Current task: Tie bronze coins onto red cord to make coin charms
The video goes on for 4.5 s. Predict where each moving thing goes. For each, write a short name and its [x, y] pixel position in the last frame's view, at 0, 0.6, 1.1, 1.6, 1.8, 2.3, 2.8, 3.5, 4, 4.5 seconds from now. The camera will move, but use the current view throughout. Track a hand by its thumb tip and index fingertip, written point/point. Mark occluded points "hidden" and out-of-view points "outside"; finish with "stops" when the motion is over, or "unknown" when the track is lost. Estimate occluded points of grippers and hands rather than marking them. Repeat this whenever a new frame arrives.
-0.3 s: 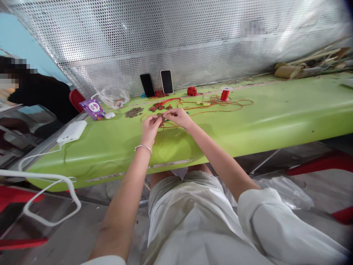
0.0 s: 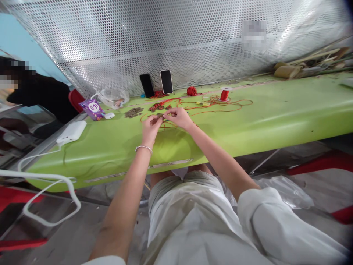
left hand: [164, 117]/[161, 119] [160, 114]/[156, 116] [157, 113]/[153, 117] [154, 114]/[151, 117] [154, 114]/[150, 117] [159, 115]/[155, 116] stops
right hand: [163, 116]/[163, 117] [166, 118]/[159, 121] [173, 108]/[169, 112] [210, 101]/[210, 91] [209, 102]/[212, 89] [173, 114]/[170, 116] [167, 115]/[162, 109] [165, 116]/[164, 118] stops

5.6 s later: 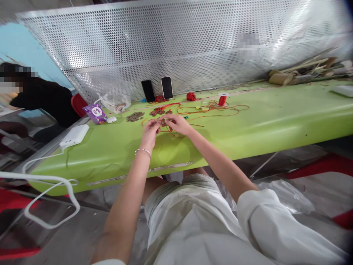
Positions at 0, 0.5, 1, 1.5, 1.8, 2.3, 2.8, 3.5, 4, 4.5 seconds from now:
bunch of bronze coins: [161, 121] [160, 121] [161, 122] [161, 124] [160, 123] [161, 123] [162, 124] [158, 122] [156, 121] [149, 121]
left hand: [158, 118]/[159, 122] [159, 120]/[159, 122] [162, 120]/[161, 123] [165, 122]/[163, 124] [164, 122]/[163, 124] [165, 122]/[163, 125] [166, 123]/[164, 125] [156, 119]/[156, 122] [152, 118]/[153, 122] [148, 120]/[147, 120]
right hand: [165, 122]/[159, 121] [164, 121]/[164, 122] [165, 122]/[161, 121] [164, 122]/[164, 122] [164, 121]/[164, 121] [165, 120]/[163, 121] [166, 122]/[165, 121] [205, 97]/[205, 97] [221, 95]/[223, 95] [198, 125]/[197, 125]

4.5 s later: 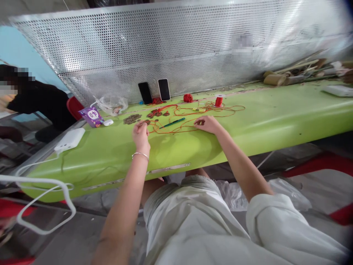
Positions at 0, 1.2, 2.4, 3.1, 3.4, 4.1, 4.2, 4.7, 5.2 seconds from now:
bunch of bronze coins: [146, 123] [139, 137] stops
length of red cord: [172, 132] [172, 132] [171, 132] [172, 131] [173, 131] [173, 132] [173, 131] [173, 131] [182, 130]
left hand: [145, 122]/[144, 122] [142, 138]/[142, 137] [141, 138]/[142, 138] [146, 139]/[146, 142] [147, 139]/[147, 141] [146, 139]/[144, 141] [146, 139]/[144, 141] [146, 139]/[144, 142] [141, 134]/[143, 141]
right hand: [196, 127]/[194, 126] [199, 126]/[201, 129] [200, 126]/[199, 128] [203, 122]/[200, 123] [204, 123]/[201, 125] [205, 124]/[202, 125] [205, 124]/[202, 125] [206, 124]/[203, 125] [150, 139]/[149, 138]

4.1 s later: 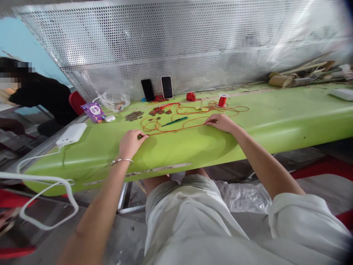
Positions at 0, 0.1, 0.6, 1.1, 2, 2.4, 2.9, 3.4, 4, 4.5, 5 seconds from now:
bunch of bronze coins: [142, 136] [142, 136] [142, 136] [143, 135] [143, 134] [149, 128] stops
length of red cord: [175, 130] [175, 130] [175, 130] [184, 129] [180, 130] [185, 129] stops
left hand: [147, 136]/[145, 139] [148, 136]/[145, 139] [148, 136]/[145, 139] [143, 132]/[145, 139] [147, 132]/[145, 135] [152, 127]/[152, 130] [151, 126]/[151, 128] [150, 126]/[149, 128] [152, 127]/[152, 127] [155, 130]/[153, 120] [157, 131]/[156, 126]
right hand: [207, 123]/[204, 125] [207, 123]/[204, 125] [209, 124]/[205, 125] [152, 137]/[151, 136] [150, 136]/[151, 135] [154, 128]/[153, 127] [154, 127]/[155, 128] stops

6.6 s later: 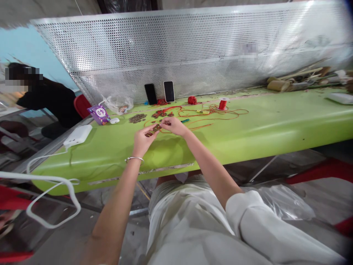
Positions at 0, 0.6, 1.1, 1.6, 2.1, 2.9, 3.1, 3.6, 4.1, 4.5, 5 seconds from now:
left hand: [160, 132]/[158, 124] [161, 132]/[158, 125] [160, 132]/[158, 127] [160, 132]/[158, 127] [159, 132]/[157, 128] [160, 132]/[157, 129] [159, 132]/[157, 129] [159, 129]/[157, 127] [157, 129]/[156, 133] stops

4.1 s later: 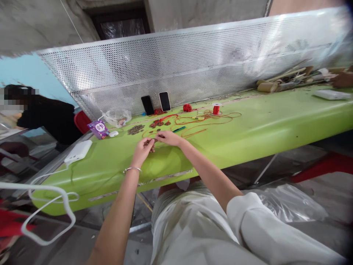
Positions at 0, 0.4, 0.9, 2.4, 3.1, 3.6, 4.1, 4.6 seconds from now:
bunch of bronze coins: [151, 141] [150, 141] [150, 141] [150, 143] [130, 117] [137, 128] [139, 130] [142, 137]
length of red cord: [186, 135] [185, 135] [185, 135] [162, 141] [149, 139] stops
left hand: [155, 139]/[155, 143] [153, 139]/[153, 143] [153, 139]/[153, 143] [156, 143]/[156, 145] [131, 116]/[131, 119] [138, 127]/[138, 130] [140, 128]/[141, 132] [144, 134]/[145, 140]
right hand: [155, 138]/[158, 142] [155, 139]/[156, 139] [155, 141]/[156, 140] [167, 126]/[166, 127] [167, 128]/[164, 130] [174, 128]/[172, 130] [181, 119]/[181, 119] [168, 124]/[167, 125]

